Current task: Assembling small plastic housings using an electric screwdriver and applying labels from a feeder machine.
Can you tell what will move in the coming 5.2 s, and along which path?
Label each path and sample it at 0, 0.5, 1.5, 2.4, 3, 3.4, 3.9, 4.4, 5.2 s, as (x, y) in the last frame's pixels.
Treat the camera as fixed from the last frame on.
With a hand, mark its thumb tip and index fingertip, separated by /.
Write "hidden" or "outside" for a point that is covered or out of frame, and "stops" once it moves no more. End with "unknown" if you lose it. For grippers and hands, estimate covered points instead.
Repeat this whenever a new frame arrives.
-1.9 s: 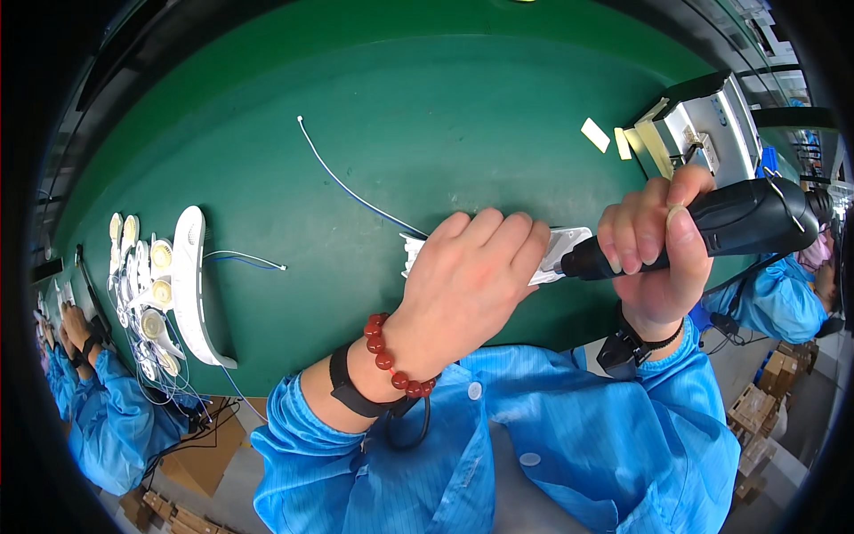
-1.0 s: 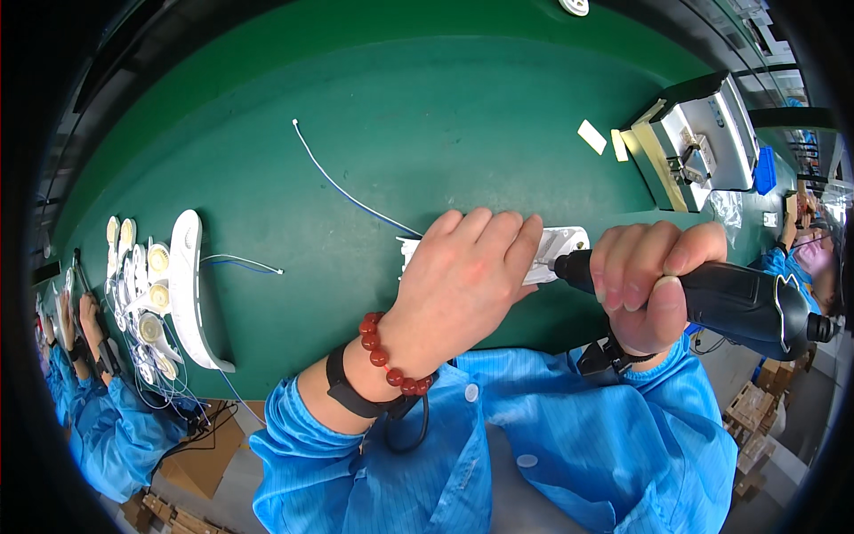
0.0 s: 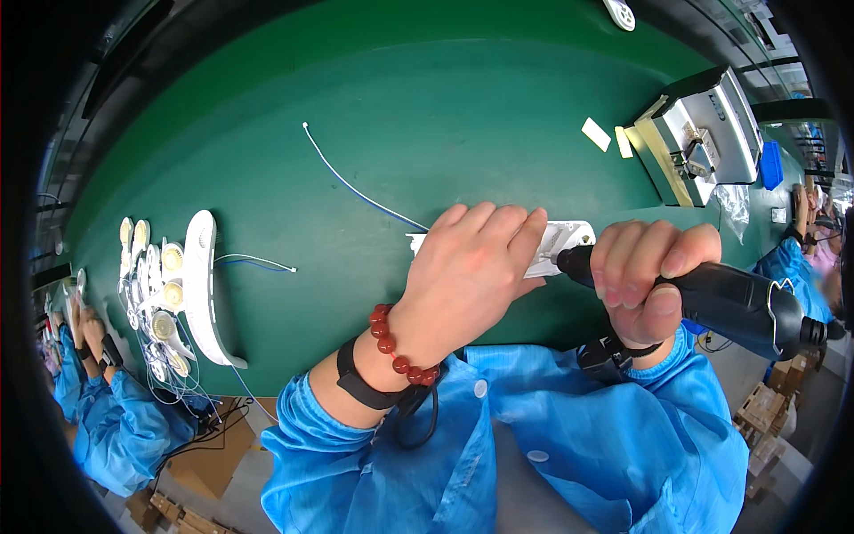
black electric screwdriver: (701, 294) (735, 339) (683, 181) (670, 180) (668, 159) (705, 188) (822, 219) (783, 172) (779, 170)
white curved housing with wire: (500, 248) (515, 244) (520, 214) (513, 227) (513, 230) (511, 239) (519, 224) stops
left hand: (524, 285)/(540, 214) (543, 279)/(550, 212) (554, 251)/(549, 232) (556, 257)/(545, 241) (559, 237)/(546, 235) (548, 252)/(544, 242) (518, 260)/(536, 206) (512, 261)/(526, 204) (514, 263)/(529, 206)
right hand: (662, 307)/(676, 256) (727, 364)/(738, 290) (707, 153)/(695, 150) (677, 145)/(666, 143) (689, 127)/(669, 105) (722, 160)/(711, 139) (815, 187)/(813, 178) (764, 135)/(764, 135) (759, 132)/(761, 132)

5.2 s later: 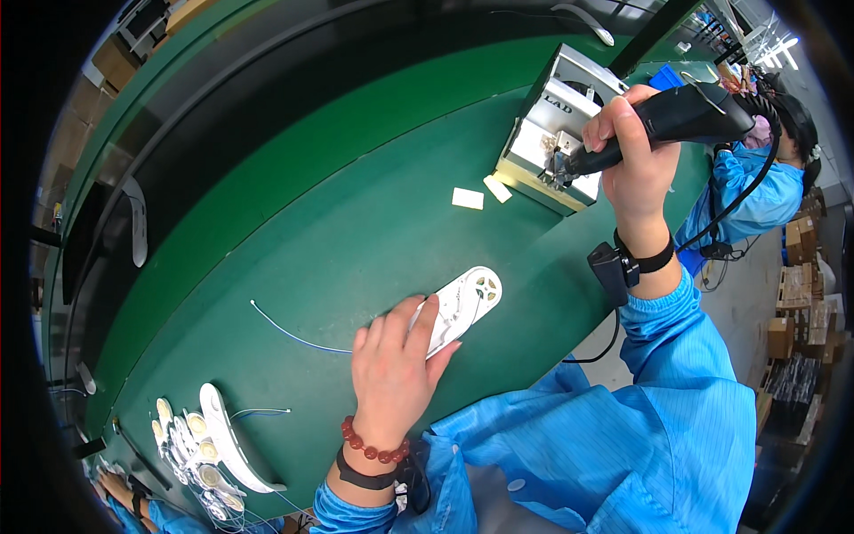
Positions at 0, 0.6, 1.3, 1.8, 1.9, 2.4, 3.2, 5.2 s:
black electric screwdriver: (657, 127) (649, 114) (603, 271) (605, 263) (602, 258) (595, 260) (605, 261) hidden
white curved housing with wire: (435, 318) (433, 319) (421, 321) (421, 327) (419, 327) (417, 330) (424, 328) (297, 146)
white curved housing with wire: (137, 220) (137, 220) (137, 220) (137, 220) (137, 220) (137, 220) (137, 220) (335, 20)
left hand: (448, 347)/(432, 302) (449, 346)/(433, 300) (452, 343)/(411, 295) (452, 345)/(413, 299) (454, 345)/(414, 300) (459, 353)/(414, 302) (451, 352)/(417, 301) (323, 76)/(329, 56)
right hand: (616, 104)/(620, 100) (604, 92)/(608, 93) (554, 283)/(553, 246) (546, 280)/(552, 246) (541, 278)/(548, 245) (533, 278)/(541, 248) (537, 287)/(548, 258) unknown

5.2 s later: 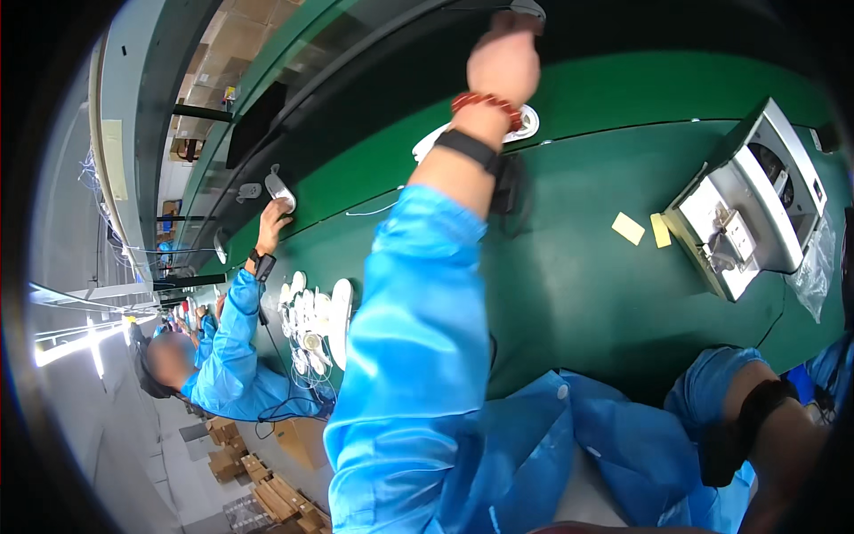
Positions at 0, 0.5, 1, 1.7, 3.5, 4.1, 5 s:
black electric screwdriver: hidden hidden hidden (800, 369) (813, 276) (776, 277) (638, 339)
white curved housing with wire: (526, 13) (267, 279) (370, 382) (458, 362) (500, 352) (476, 352) (470, 344)
left hand: (527, 48)/(534, 29) (233, 314)/(217, 290) (501, 354)/(515, 315) (527, 352)/(523, 306) (553, 354)/(545, 309) (530, 359)/(537, 305) (544, 354)/(537, 298)

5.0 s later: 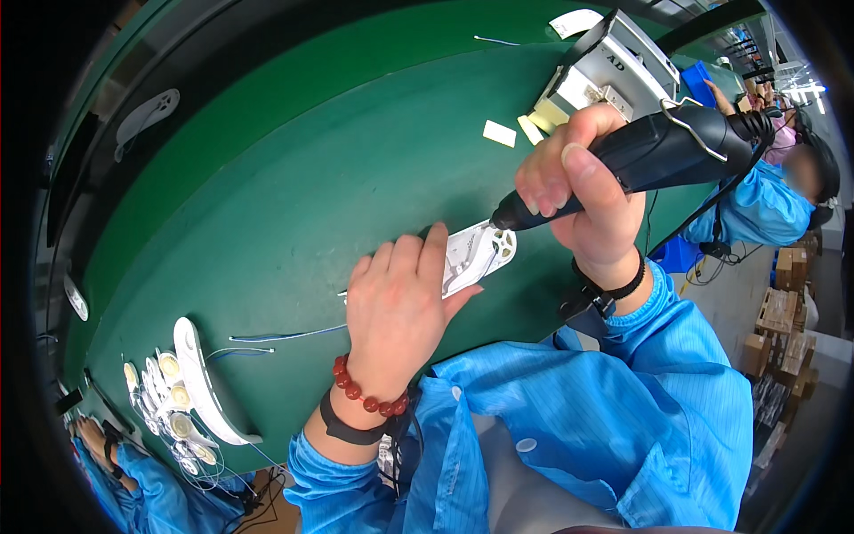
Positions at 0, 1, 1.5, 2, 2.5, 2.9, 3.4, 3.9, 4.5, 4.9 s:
black electric screwdriver: (630, 160) (637, 167) (730, 115) (714, 105) (691, 84) (682, 213) (655, 227) (660, 244) (677, 242) (729, 112)
white curved housing with wire: (434, 267) (448, 260) stops
right hand: (561, 150)/(569, 155) (522, 210)/(529, 161) (710, 81)/(706, 80) (680, 72)/(680, 63) (655, 58)/(656, 70) (656, 213)/(642, 181) (582, 237)/(600, 208) (586, 267)/(601, 226) (588, 264)/(605, 228) (707, 79)/(704, 91)

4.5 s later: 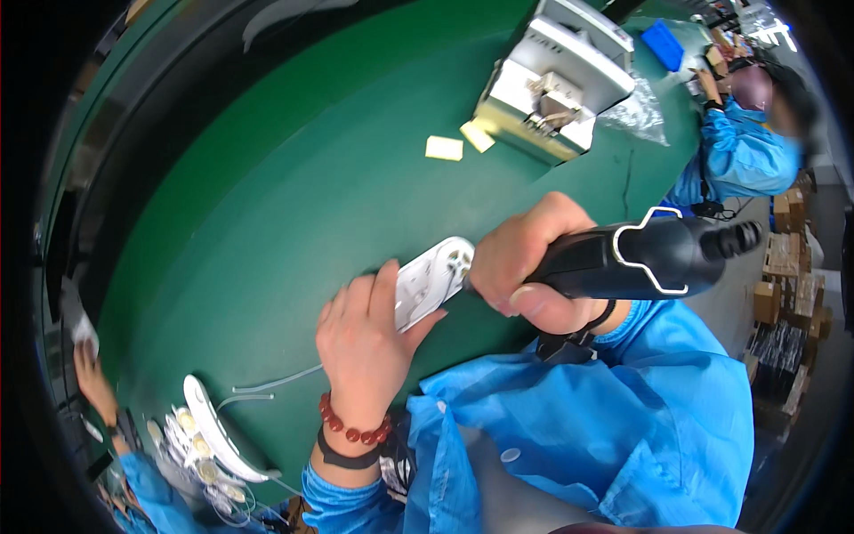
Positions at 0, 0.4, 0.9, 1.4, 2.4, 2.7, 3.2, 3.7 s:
black electric screwdriver: (621, 262) (683, 83) (665, 75) (663, 73) (644, 90) (579, 267) (535, 282) (542, 286)
white curved housing with wire: (407, 290) (410, 294) (407, 294) (406, 293) (403, 297) (392, 304) stops
right hand: (516, 302)/(533, 259) (648, 48)/(647, 63) (617, 42)/(622, 46) (614, 41)/(620, 48) (597, 65)/(601, 63) (546, 269)/(535, 225) (465, 319)/(470, 255) (453, 323)/(467, 266)

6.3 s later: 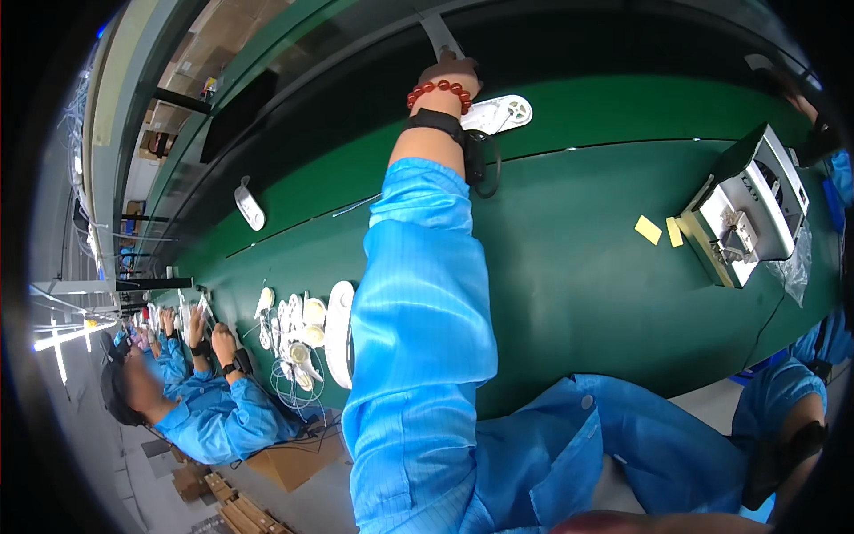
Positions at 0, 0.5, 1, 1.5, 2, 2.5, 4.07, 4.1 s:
black electric screwdriver: hidden hidden (762, 485) (826, 351) (815, 253) (809, 241) (725, 312) (725, 311)
white curved housing with wire: (442, 40) (440, 64) (226, 309) (582, 371) (594, 331) (600, 327) (590, 338) (590, 337)
left hand: (473, 79)/(472, 60) (429, 65)/(415, 48) (194, 329)/(186, 281) (579, 338)/(591, 298) (568, 339)/(579, 290) (571, 339)/(583, 290) (588, 351)/(588, 298) (588, 351)/(588, 298)

